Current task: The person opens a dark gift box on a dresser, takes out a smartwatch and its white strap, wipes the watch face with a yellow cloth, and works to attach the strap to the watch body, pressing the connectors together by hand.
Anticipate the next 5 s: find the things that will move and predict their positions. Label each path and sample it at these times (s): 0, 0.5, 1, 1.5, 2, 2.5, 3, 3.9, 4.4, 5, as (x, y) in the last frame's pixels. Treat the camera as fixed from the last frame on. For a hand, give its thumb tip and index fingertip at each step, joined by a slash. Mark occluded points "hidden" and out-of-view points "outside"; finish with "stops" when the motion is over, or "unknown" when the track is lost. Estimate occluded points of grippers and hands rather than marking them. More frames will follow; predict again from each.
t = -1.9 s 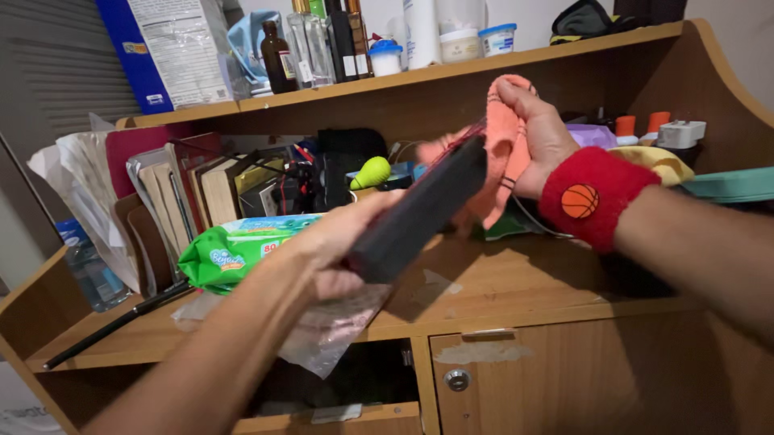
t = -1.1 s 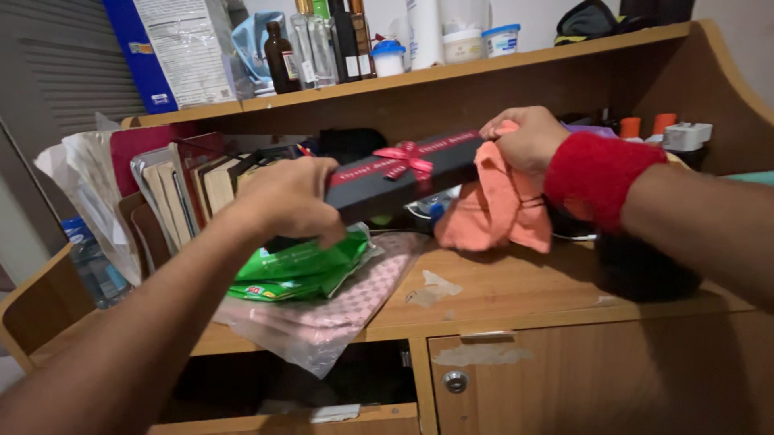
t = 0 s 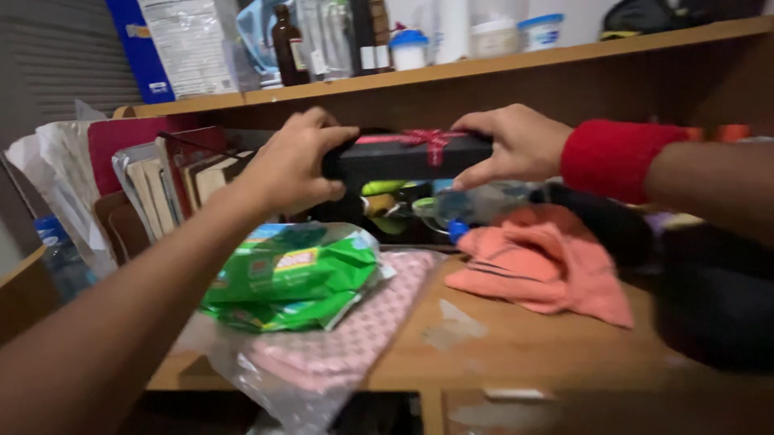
long black gift box with red ribbon: (389, 157) (296, 121) (288, 112) (297, 121) (305, 122) (318, 135) stops
left hand: (341, 191)/(355, 128) (308, 160)/(319, 149) (320, 170)/(314, 150) (322, 174)/(316, 155) (334, 173)/(323, 161) (353, 172)/(341, 166) (284, 171)/(301, 152) (351, 228)/(368, 227) (383, 227)/(399, 221) (290, 201)/(279, 192)
right hand: (459, 187)/(453, 138) (381, 161)/(395, 126) (369, 136)/(395, 120) (371, 146)/(404, 137) (377, 154)/(410, 131) (398, 165)/(416, 130) (427, 199)/(428, 198) (462, 239)/(458, 228) (469, 240)/(457, 231) (385, 207)/(376, 198)

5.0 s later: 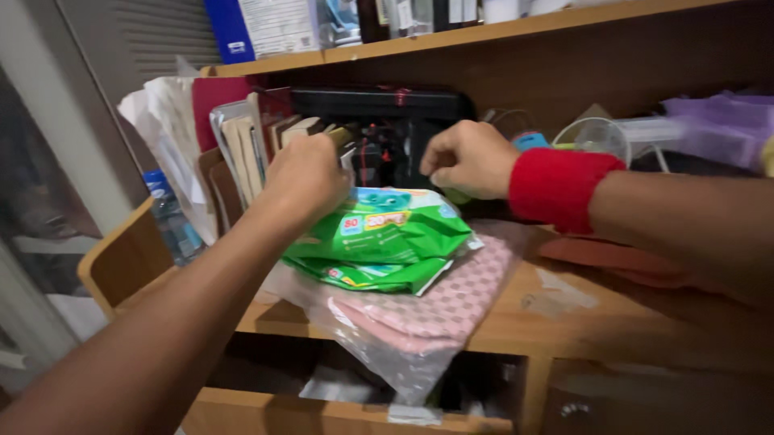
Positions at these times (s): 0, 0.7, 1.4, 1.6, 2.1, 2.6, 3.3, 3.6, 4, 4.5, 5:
orange cloth: (617, 260) (617, 260) (617, 260) (617, 260) (617, 260) (617, 260) (612, 238) (616, 125) (612, 143) (643, 124) (685, 85)
white and black smartwatch box: (348, 163) (337, 142) (339, 129) (344, 127) (354, 119) (395, 163) (628, 182) (632, 190) (625, 159) (590, 148) (608, 118)
left hand: (339, 170)/(328, 161) (357, 176)/(339, 145) (327, 131)/(312, 108) (327, 124)/(320, 101) (337, 53)/(328, 33) (373, 164)/(368, 93) (518, 149)/(537, 41) (571, 162)/(558, 46) (572, 102)/(496, 6) (521, 66)/(439, 21) (552, 152)/(474, 150)
right hand: (438, 180)/(428, 170) (377, 185)/(357, 148) (365, 186)/(366, 109) (367, 183)/(371, 111) (361, 213)/(379, 157) (393, 214)/(387, 159) (648, 246)/(650, 231) (667, 78)/(645, 75) (618, 118)/(603, 86) (646, 84)/(616, 77) (632, 85)/(656, 60)

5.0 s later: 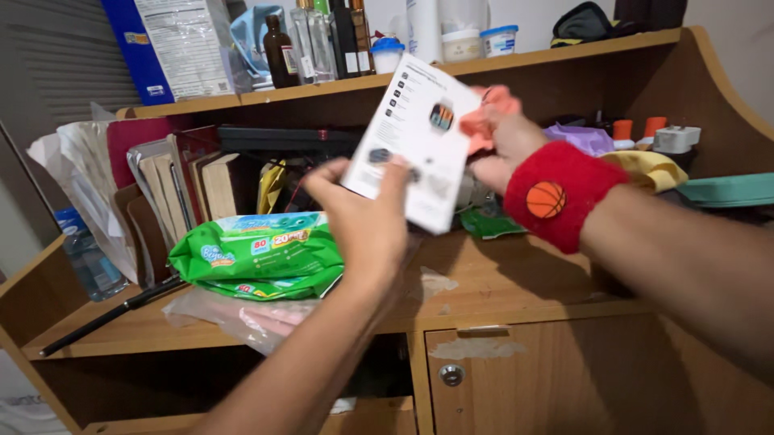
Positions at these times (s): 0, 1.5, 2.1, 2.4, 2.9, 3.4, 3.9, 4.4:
orange cloth: (486, 118) (511, 247) stops
white and black smartwatch box: (417, 143) (455, 164) (438, 202) (432, 204) (428, 208) (431, 213) (404, 214) (394, 202)
left hand: (398, 167)/(347, 169) (418, 172)/(400, 166) (444, 113)/(471, 142) (433, 118)/(447, 101) (441, 133)/(447, 103) (457, 140)/(448, 108) (385, 126)/(362, 132) (326, 149)/(320, 163)
right hand: (459, 118)/(472, 101) (519, 141)/(503, 109) (465, 140)/(457, 109) (454, 141)/(462, 117) (455, 113)/(452, 121) (469, 123)/(472, 127) (378, 184)/(406, 129) (370, 229)/(353, 125)

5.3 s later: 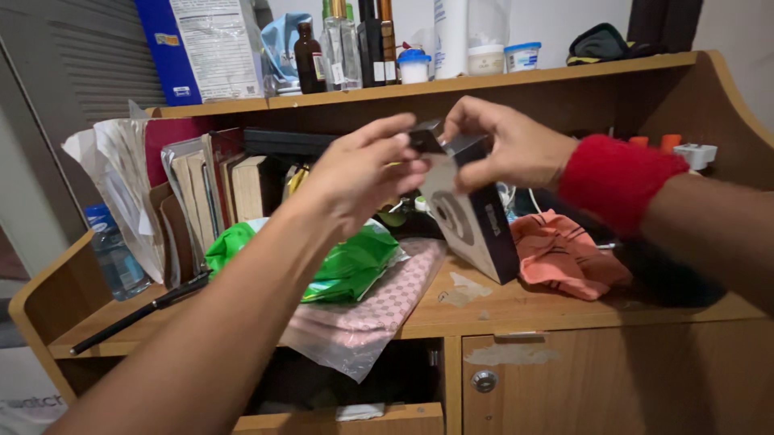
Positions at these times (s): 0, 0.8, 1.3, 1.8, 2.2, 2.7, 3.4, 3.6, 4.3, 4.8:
white and black smartwatch box: (469, 208) (509, 194) (510, 195) (490, 175) (469, 210) (492, 195) (581, 164) (595, 167) (534, 176) (455, 195)
white plastic inner tray: hidden hidden hidden hidden hidden (486, 144) hidden hidden hidden (536, 202)
left hand: (399, 142)/(408, 123) (470, 240)/(466, 215) (458, 244)/(458, 210) (462, 144)/(459, 146) (425, 149)/(426, 144) (454, 132)/(448, 103) (568, 241)/(552, 150) (563, 253)/(552, 142) (478, 229)/(525, 137) (396, 238)/(448, 159)
right hand: (458, 185)/(449, 147) (566, 136)/(535, 135) (568, 142)/(538, 128) (534, 133)/(518, 124) (491, 201)/(461, 175) (508, 154)/(502, 127) (633, 151)/(633, 154) (652, 157)/(646, 163) (586, 181)/(585, 177) (560, 200)/(554, 212)

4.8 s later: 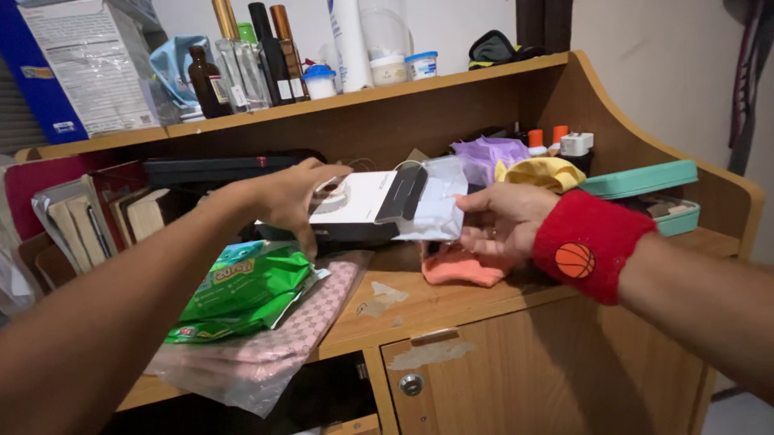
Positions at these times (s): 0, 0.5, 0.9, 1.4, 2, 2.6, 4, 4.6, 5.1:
white and black smartwatch box: (360, 205) (375, 222) (385, 230) (353, 206) (357, 200) (349, 227) (359, 296) stops
white plastic inner tray: (438, 203) (441, 215) (443, 234) (439, 201) (449, 162) (440, 171) (447, 234) (440, 234) (426, 233)
silver smartwatch body: hidden (382, 302) (393, 298) (406, 293) (442, 210) hidden hidden (462, 198) (465, 214)
white ribbed watch strap: hidden hidden hidden (426, 236) (428, 181) (432, 172) (422, 222) (398, 217) (411, 225)
left hand: (306, 256)/(351, 171) (320, 259)/(353, 200) (357, 270)/(389, 198) (389, 232)/(392, 193) (401, 183)/(413, 137) (409, 175)/(403, 191) (406, 225)/(398, 222) (389, 211)/(392, 217) (406, 232)/(385, 258)
right hand: (458, 199)/(454, 210) (398, 279)/(410, 246) (377, 315)/(367, 296) (399, 308)/(404, 283) (430, 217)/(437, 205) (441, 193)/(438, 189) (438, 216)/(449, 220) (462, 179)/(458, 194) (432, 240)/(437, 220)

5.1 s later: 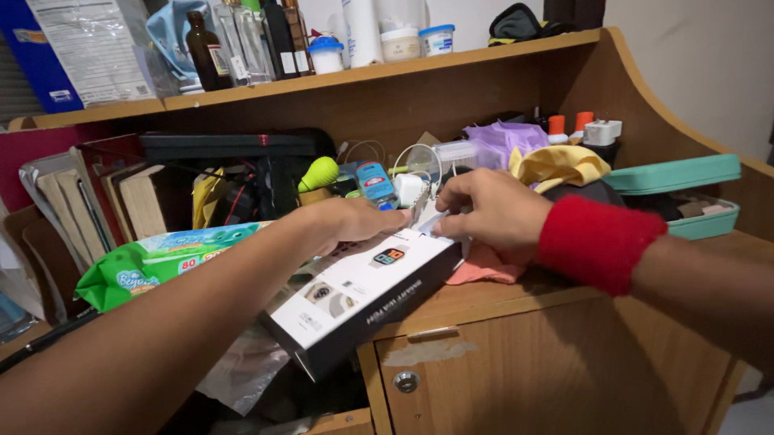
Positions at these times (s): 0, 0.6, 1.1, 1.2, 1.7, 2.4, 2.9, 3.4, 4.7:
white and black smartwatch box: (360, 288) (367, 247) (358, 216) (359, 209) (345, 216) (336, 211) stops
white plastic inner tray: (433, 221) (467, 214) (455, 213) (457, 213) (445, 217) (449, 212) (438, 214) (438, 214) hidden
silver smartwatch body: (475, 202) (478, 219) (461, 217) (463, 215) (443, 219) (437, 216) (437, 216) (437, 216) hidden
white ribbed watch strap: (417, 211) (448, 176) (441, 186) (445, 181) (440, 192) (466, 158) (424, 125) (395, 146) (508, 98)
yellow cloth: (559, 166) (559, 166) (559, 166) (559, 166) (559, 166) (559, 166) (559, 166) (559, 166) (479, 170)
left hand: (412, 218)/(388, 244) (427, 178)/(416, 197) (430, 177)/(410, 186) (435, 175)/(416, 179) (442, 184)/(433, 177) (442, 230)/(434, 205) (439, 131)/(439, 154) (385, 179)/(392, 190) (488, 171)/(493, 159)
right hand: (439, 228)/(446, 207) (470, 191)/(454, 152) (469, 190)/(457, 176) (472, 192)/(460, 179) (457, 197)/(463, 181) (504, 149)/(507, 150) (464, 130)/(466, 134) (460, 216)/(464, 220) (497, 139)/(494, 139)

